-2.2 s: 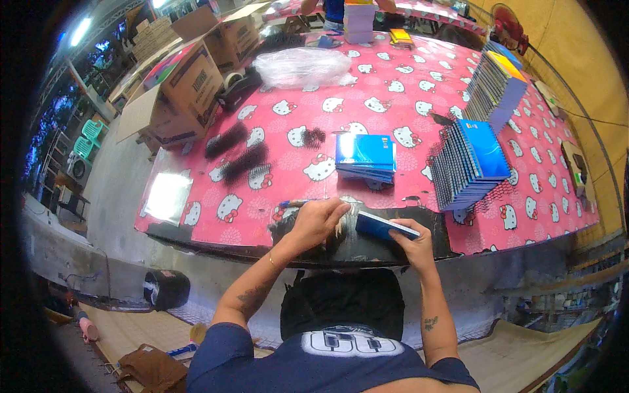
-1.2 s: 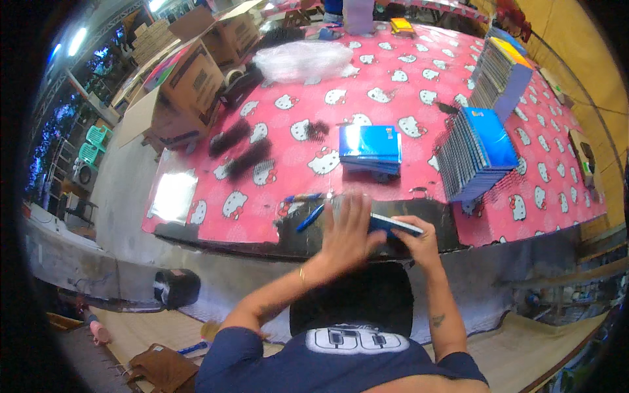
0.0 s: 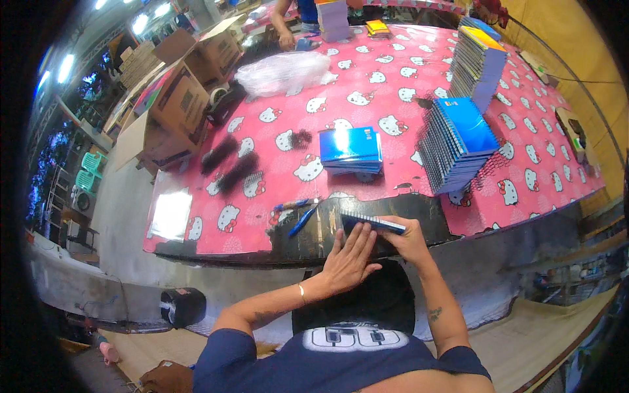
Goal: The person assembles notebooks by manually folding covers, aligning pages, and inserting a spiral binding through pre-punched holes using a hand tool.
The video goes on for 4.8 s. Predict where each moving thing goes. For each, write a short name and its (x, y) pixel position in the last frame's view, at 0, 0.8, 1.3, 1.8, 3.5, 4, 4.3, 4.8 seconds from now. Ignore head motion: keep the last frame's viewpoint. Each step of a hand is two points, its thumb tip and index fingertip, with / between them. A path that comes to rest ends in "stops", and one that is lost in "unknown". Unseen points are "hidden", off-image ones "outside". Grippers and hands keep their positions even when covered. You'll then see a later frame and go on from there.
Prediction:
small blue notebook: (374, 225) (369, 224) (368, 223) (388, 228) (403, 226) (472, 123) (473, 125) (469, 108)
black spiral coil: (358, 216) (352, 213) (354, 212) hidden (408, 222) hidden hidden hidden
left hand: (380, 261)/(370, 225) (395, 260)/(386, 219) (394, 258)/(384, 218) (386, 230)/(387, 217) (393, 227)/(398, 203) (466, 122)/(455, 99) (468, 122)/(456, 104) (459, 96)/(447, 98)
right hand: (379, 231)/(377, 219) (379, 235)/(376, 224) (378, 231)/(377, 221) (382, 238)/(380, 222) (417, 192)/(419, 180) (491, 145)/(491, 127) (492, 154)/(492, 133) (466, 126)/(465, 124)

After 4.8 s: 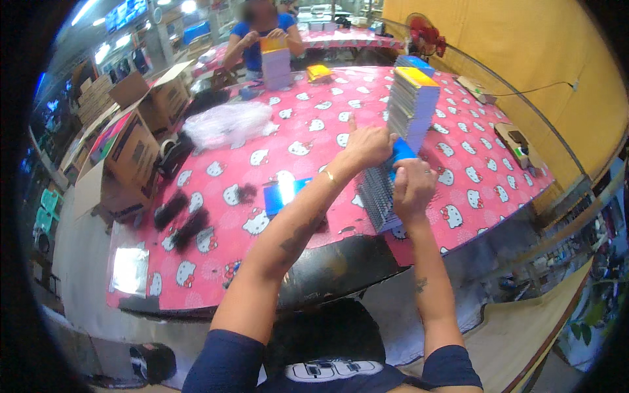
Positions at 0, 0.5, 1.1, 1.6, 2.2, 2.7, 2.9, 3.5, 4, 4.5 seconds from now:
small blue notebook: (402, 151) (399, 165) stops
small blue notebook: (285, 195) (294, 198) (332, 264) (328, 266) (325, 269) (325, 268) (325, 268) (326, 270) stops
black spiral coil: hidden hidden hidden (262, 246) (285, 263) (287, 269) (288, 270) (296, 262) (297, 260) (299, 254)
left hand: (393, 139)/(383, 142) (291, 222)/(298, 204) (215, 231)/(211, 223) (266, 251)/(260, 233) (287, 268)/(285, 250) (288, 268)/(287, 262) (289, 266)/(289, 262) (300, 267)/(299, 257) (301, 268)/(301, 257) (314, 269)/(306, 240)
right hand: (400, 168)/(399, 166) (341, 237)/(345, 215) (344, 265)/(353, 247) (339, 268)/(335, 257) (336, 273)/(329, 263) stops

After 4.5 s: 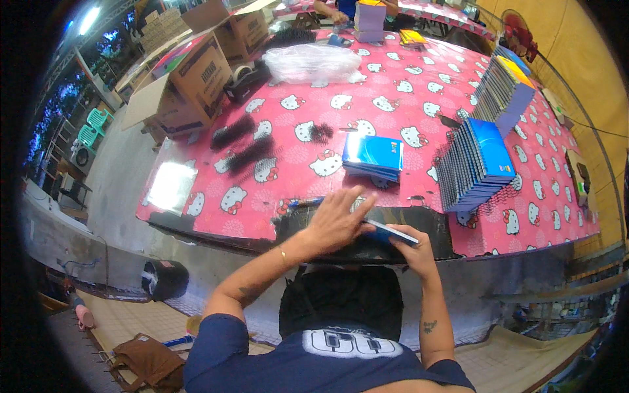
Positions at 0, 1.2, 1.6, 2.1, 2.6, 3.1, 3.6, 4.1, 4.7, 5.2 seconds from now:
small blue notebook: (389, 234) (384, 237) (388, 237) (392, 239) (394, 243) (391, 259) (389, 222) (395, 216) (421, 205) (490, 148)
blue-handled pliers: (303, 203) (303, 203) (303, 203) (303, 203) (303, 203) (303, 203) (319, 211) (370, 226) (334, 204) (311, 206)
black spiral coil: (362, 208) (352, 211) (374, 228) (381, 229) (390, 231) (401, 233) (386, 211) (391, 203) hidden hidden
left hand: (371, 228)/(374, 196) (374, 264)/(365, 226) (385, 240)/(369, 198) (393, 250)/(385, 206) (399, 255)/(398, 212) (392, 236)/(395, 215) (327, 223)/(326, 199) (361, 214)/(378, 221) (339, 222)/(340, 205) (359, 178)/(358, 159)
right hand: (391, 239)/(388, 228) (388, 243)/(385, 230) (387, 242)/(383, 227) (383, 246)/(382, 229) (381, 249)/(379, 236) (398, 271)/(391, 242) (395, 222)/(398, 211) (400, 209)/(402, 203) (434, 206)/(440, 178) (502, 140)/(507, 133)

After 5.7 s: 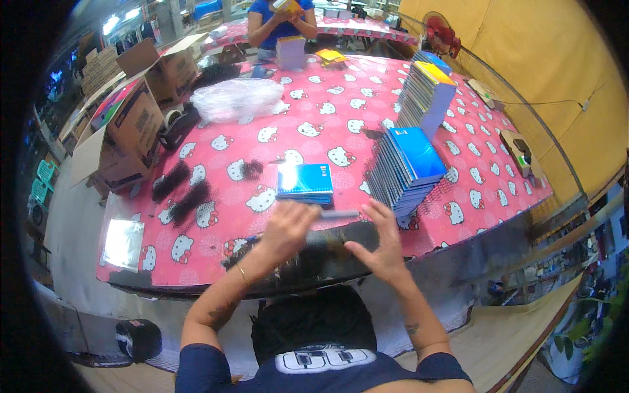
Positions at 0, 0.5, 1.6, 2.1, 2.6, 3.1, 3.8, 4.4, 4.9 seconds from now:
small blue notebook: (329, 215) (338, 249) (332, 247) (334, 250) (334, 251) (346, 254) (347, 249) (348, 254) (346, 256)
black spiral coil: hidden hidden (294, 246) (294, 248) (248, 257) (302, 238) hidden hidden hidden
left hand: (308, 221)/(314, 211) (273, 216)/(266, 198) (294, 244)/(292, 235) (301, 247)/(301, 235) (316, 251)/(311, 229) (340, 273)/(326, 237) (330, 245)/(333, 238) (334, 252)/(331, 247) (332, 258)/(328, 248)
right hand: (356, 235)/(366, 209) (346, 252)/(349, 242) (341, 252)/(337, 241) (342, 255)/(337, 245) (344, 254)/(340, 245) (349, 252)/(348, 239) (345, 254)/(342, 240) (343, 258)/(339, 246) (339, 263)/(334, 252)

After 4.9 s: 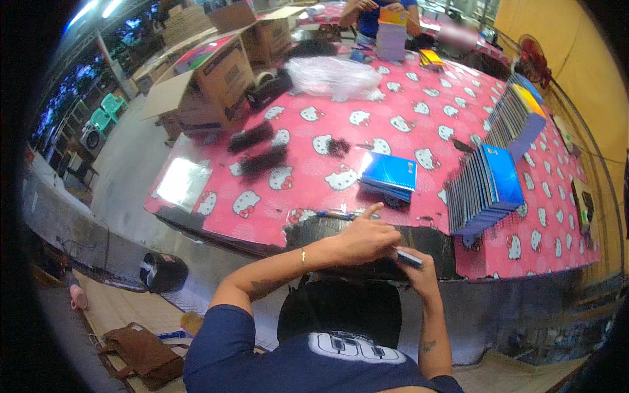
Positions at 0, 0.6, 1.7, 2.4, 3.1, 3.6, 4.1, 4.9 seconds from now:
small blue notebook: (405, 256) (398, 249) (403, 254) (395, 241) (390, 238) (504, 174) stops
small blue notebook: (389, 171) (389, 171) (389, 171) (389, 171) (389, 171) (389, 171) (397, 172) (400, 249)
blue-handled pliers: (337, 215) (337, 215) (337, 215) (373, 247) (334, 214) stops
left hand: (392, 254)/(392, 244) (392, 275)/(392, 237) (382, 254)/(395, 241) (364, 236)/(375, 243) (371, 236)/(381, 219) (501, 173)/(493, 151) (404, 176)/(411, 162) (382, 246)/(392, 228)
right hand: (396, 261)/(394, 249) (394, 257)/(392, 244) (399, 263)/(411, 235) (402, 240)/(406, 231) (398, 243)/(404, 233) (518, 203)/(523, 187) (525, 249)/(539, 234) (400, 251)/(410, 240)

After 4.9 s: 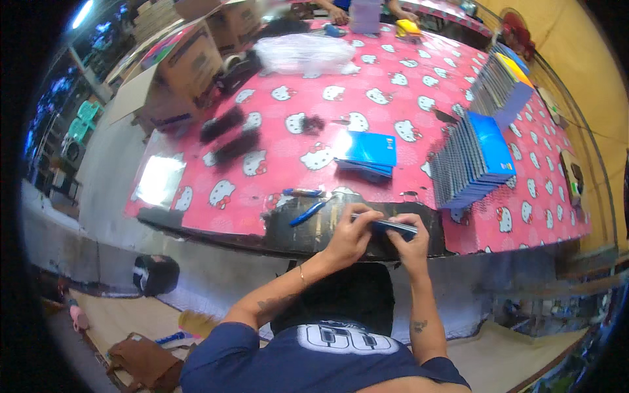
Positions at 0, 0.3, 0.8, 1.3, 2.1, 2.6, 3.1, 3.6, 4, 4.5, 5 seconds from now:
black spiral coil: hidden hidden hidden (339, 214) (339, 220) (345, 210) (358, 207) (363, 210) (359, 217) stops
left hand: (368, 225)/(378, 206) (300, 169)/(297, 150) (277, 158)/(274, 149) (352, 225)/(354, 203) (346, 219)/(345, 213) (352, 216)/(353, 206) (369, 224)/(365, 195) (363, 221)/(367, 204) (361, 221)/(361, 212) (359, 217)/(358, 208) (366, 225)/(368, 208)
right hand: (388, 229)/(397, 218) (394, 230)/(404, 222) (391, 231)/(393, 222) (387, 236)/(385, 223) (391, 234)/(389, 222) stops

